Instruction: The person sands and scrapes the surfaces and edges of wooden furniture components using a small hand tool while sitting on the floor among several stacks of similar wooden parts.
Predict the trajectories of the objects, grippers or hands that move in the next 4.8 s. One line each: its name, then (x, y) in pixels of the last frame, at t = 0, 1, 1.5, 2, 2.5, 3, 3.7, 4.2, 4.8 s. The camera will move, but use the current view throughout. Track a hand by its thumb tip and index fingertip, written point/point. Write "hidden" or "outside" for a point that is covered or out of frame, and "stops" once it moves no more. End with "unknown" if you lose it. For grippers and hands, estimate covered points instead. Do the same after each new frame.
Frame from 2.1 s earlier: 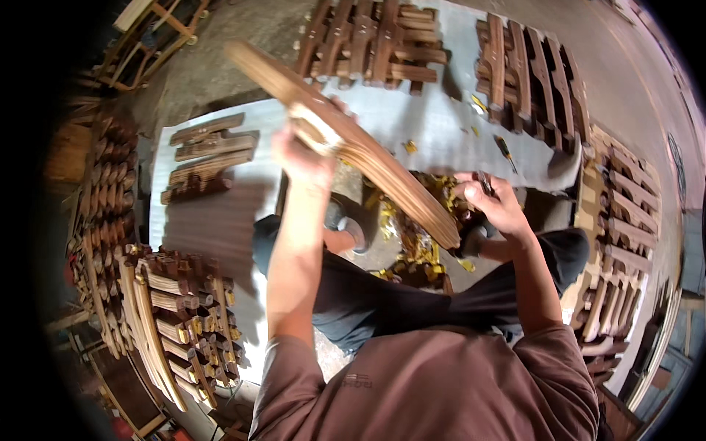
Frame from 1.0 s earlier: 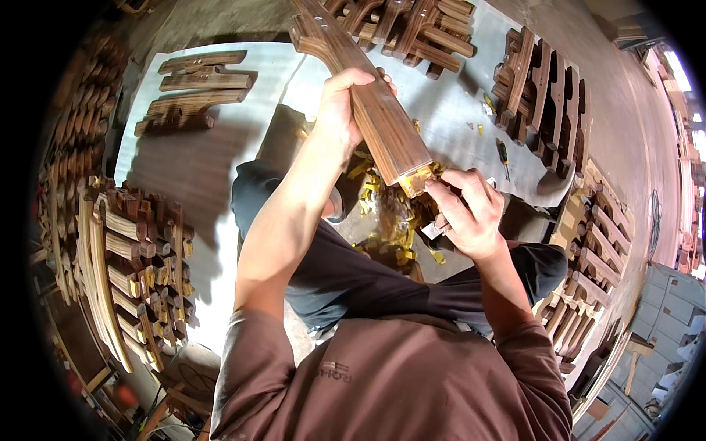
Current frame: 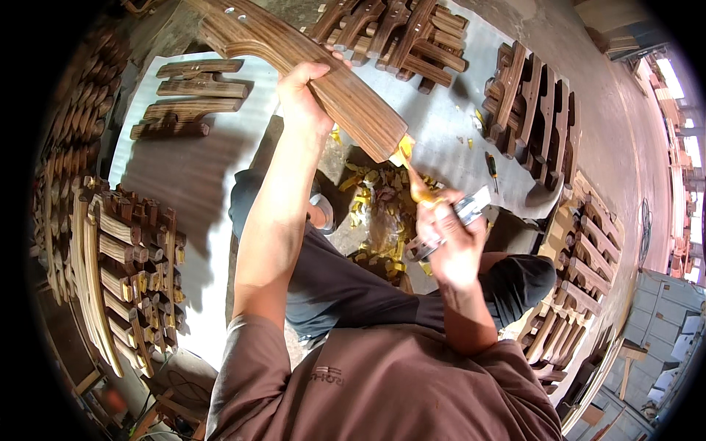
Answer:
shaped wooden furniture leg: (303, 68) (470, 105) (450, 192) (493, 151) (491, 124) (457, 56) (444, 46) (438, 39) (438, 39)
small metal utility knife: (450, 223) hidden hidden hidden (501, 168) hidden hidden hidden (457, 198)
left hand: (322, 66)/(330, 48) (390, 154)/(404, 127) (350, 187)/(368, 167) (381, 98)/(389, 81) (370, 174)/(383, 145) (374, 180)/(386, 149) (368, 156)/(379, 125) (217, 122)/(212, 127) (205, 135)/(206, 135)
right hand: (442, 208)/(436, 201) (539, 201)/(544, 173) (488, 219)/(501, 215) (503, 226)/(518, 224) (478, 174)/(489, 183) (437, 86)/(452, 98) (447, 81)/(449, 87) (445, 184)/(447, 192) (447, 202)/(449, 207)

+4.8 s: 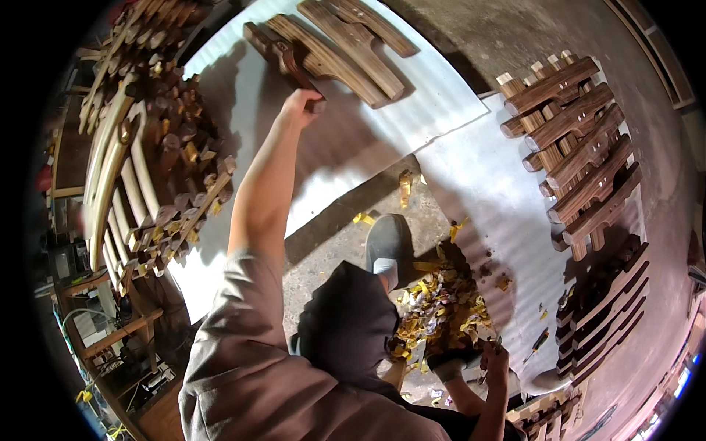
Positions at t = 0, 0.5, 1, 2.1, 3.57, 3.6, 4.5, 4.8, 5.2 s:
shaped wooden furniture leg: (282, 61) (246, 48) (557, 276) (552, 309) (509, 370) (508, 372) (493, 365) (473, 354) (466, 347)
small metal utility knife: (495, 346) (521, 359) (548, 427) (500, 391) (541, 439) (541, 436) (538, 429) (544, 402) (523, 409)
yellow tape strip: hidden hidden hidden hidden (546, 391) (545, 391) (544, 390) (535, 381) (530, 377)
left hand: (318, 93)/(319, 94) (317, 159)/(330, 87) (518, 329)/(531, 288) (505, 341)/(525, 283) (514, 357)/(549, 354) (512, 357)/(549, 356) (497, 354)/(543, 356) (495, 347)/(531, 351) (483, 349)/(522, 343)
right hand: (486, 343)/(484, 347) (517, 348)/(509, 348) (540, 410)/(563, 405) (496, 393)/(499, 394) (537, 418)/(559, 417) (537, 416)/(558, 415) (539, 409)/(547, 418) (534, 390)/(537, 391) (520, 409)/(530, 404)

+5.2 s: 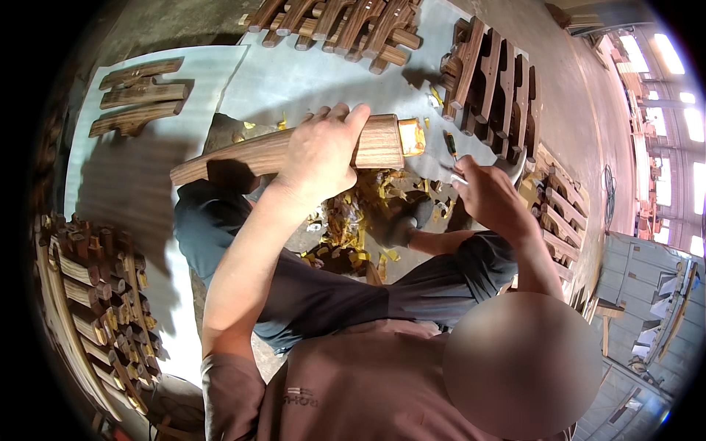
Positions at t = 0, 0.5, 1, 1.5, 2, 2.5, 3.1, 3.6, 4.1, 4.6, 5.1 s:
shaped wooden furniture leg: (292, 149) (289, 159) (267, 144) (282, 147) (288, 152) (309, 157) (298, 130) (247, 104) (269, 130) (319, 91) (326, 32)
small metal utility knife: (460, 176) (436, 157) (440, 145) (445, 133) (432, 176) (491, 138) (602, 178) (402, 202) (378, 219) (389, 200) hidden
yellow tape strip: (411, 137) (411, 151) (385, 119) (402, 122) (408, 140) (434, 128) (506, 166) hidden hidden hidden hidden
left hand: (343, 156)/(358, 117) (349, 174)/(361, 126) (317, 144)/(330, 105) (334, 151)/(346, 108) (338, 162)/(351, 114) (347, 173)/(377, 129) (349, 152)/(375, 114) (236, 44)/(172, 58) (206, 33)/(191, 52) (278, 55)/(266, 52) (319, 129)/(317, 97)
right hand: (456, 177)/(462, 167) (452, 162)/(454, 154) (500, 171)/(503, 165) (407, 135)/(416, 131) (427, 165)/(423, 159) (465, 120)/(468, 120) (548, 146)/(573, 142) (396, 205)/(406, 201) (366, 228)/(378, 184) (368, 214)/(372, 176) (373, 90)/(383, 83)

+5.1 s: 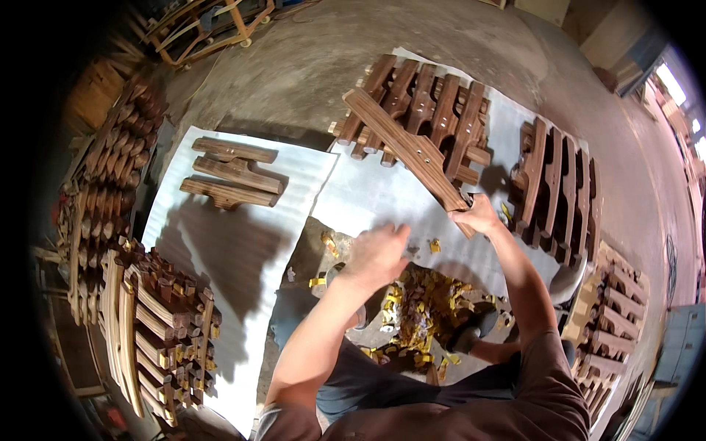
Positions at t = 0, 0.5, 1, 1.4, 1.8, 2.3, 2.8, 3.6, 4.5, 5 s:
shaped wooden furniture leg: (410, 157) (403, 140) stops
shaped wooden furniture leg: (227, 193) (227, 193) (227, 193) (227, 193) (222, 195) (220, 200) (216, 236) stops
shaped wooden furniture leg: (237, 174) (237, 174) (237, 174) (237, 174) (228, 178) (229, 187) (228, 223) stops
shaped wooden furniture leg: (234, 150) (234, 150) (234, 150) (234, 150) (234, 150) (234, 150) (234, 150) (234, 150) (295, 171) (410, 220)
small metal utility knife: hidden hidden hidden hidden hidden hidden (464, 300) (472, 301) (468, 288) (492, 272)
left hand: (404, 259)/(404, 230) (402, 264)/(405, 239) (302, 218)/(300, 193) (278, 203)/(285, 176) (268, 222)/(279, 200) (260, 235)/(272, 208) (282, 218)/(273, 198) (298, 234)/(269, 222) (299, 221)/(316, 204) (401, 289)/(431, 265)
right hand: (452, 215)/(461, 205) (470, 173)/(476, 165) (482, 265)/(486, 270) (471, 291)/(472, 288) (467, 294)/(469, 291) (467, 301)/(469, 296) (458, 303)/(462, 301) (467, 306)/(469, 301) (455, 296)/(456, 287) (466, 274)/(473, 254)

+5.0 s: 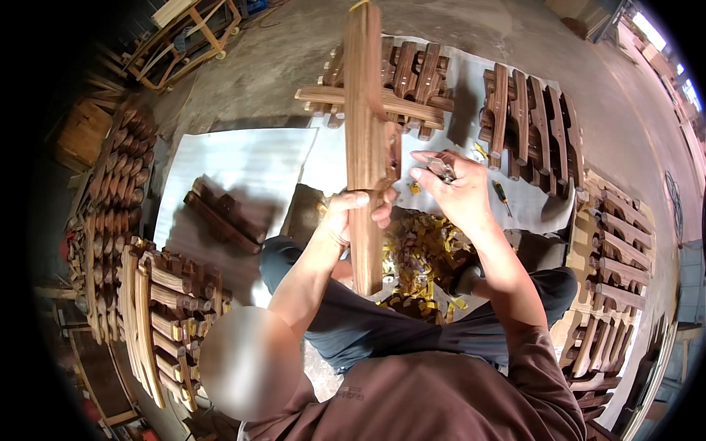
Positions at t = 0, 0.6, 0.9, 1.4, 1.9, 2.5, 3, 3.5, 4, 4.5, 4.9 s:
shaped wooden furniture leg: (367, 149) (405, 146) (400, 161) (411, 160) (394, 174) (411, 157) (380, 156) (376, 164) (389, 171) (380, 182) (379, 189)
small metal utility knife: (441, 170) (457, 176) (443, 182) (453, 192) (472, 182) (501, 205) (467, 234) (458, 234) (488, 177) (485, 164) (497, 163)
yellow tape strip: (360, 4) (373, 21) (379, 29) (408, 7) (380, 48) hidden hidden (317, 38) (398, 112) (446, 142) (450, 163)
crumpled white paper: hidden hidden hidden hidden (420, 177) (459, 193) (469, 178) stops
left hand: (362, 198)/(391, 180) (406, 220)/(415, 189) (413, 209)/(402, 168) (415, 217)/(384, 152) (405, 208)/(370, 152) (410, 216)/(380, 142) (337, 188)/(379, 136) (346, 163)/(376, 136) (400, 188)/(388, 162) (380, 186)/(370, 154) (381, 195)/(383, 159)
right hand: (417, 174)/(419, 157) (438, 174)/(436, 170) (432, 179)/(430, 174) (437, 187)/(433, 181) (441, 176)/(450, 169) (473, 197)/(474, 193) (461, 236)/(467, 230) (456, 236)/(463, 240) (463, 180)/(467, 182) (453, 160)/(459, 141) (465, 166)/(462, 155)

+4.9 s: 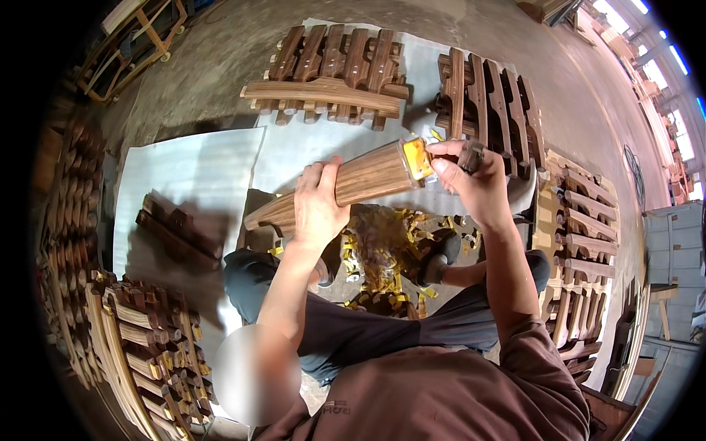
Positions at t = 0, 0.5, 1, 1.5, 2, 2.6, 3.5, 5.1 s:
shaped wooden furniture leg: (336, 187) (352, 206) (359, 213) (354, 220) (341, 217) (332, 227) (337, 219) (294, 177)
small metal utility knife: (471, 158) (454, 194) (463, 192) (451, 195) (450, 198) (461, 210) (443, 230) (426, 228)
yellow tape strip: (417, 158) (419, 183) (425, 194) (423, 199) (421, 198) (412, 209) (412, 205) hidden
left hand: (341, 196)/(342, 157) (364, 223)/(370, 188) (392, 227)/(384, 180) (388, 227)/(388, 179) (376, 227)/(382, 186) (364, 235)/(369, 198) (369, 228)/(373, 194) (253, 122)/(238, 125)
right hand: (436, 162)/(432, 150) (444, 192)/(442, 182) (440, 194)/(438, 195) (432, 203)/(438, 200) (452, 201)/(458, 195) (480, 212)/(484, 211) (424, 221)/(421, 217) (422, 234)/(424, 211)

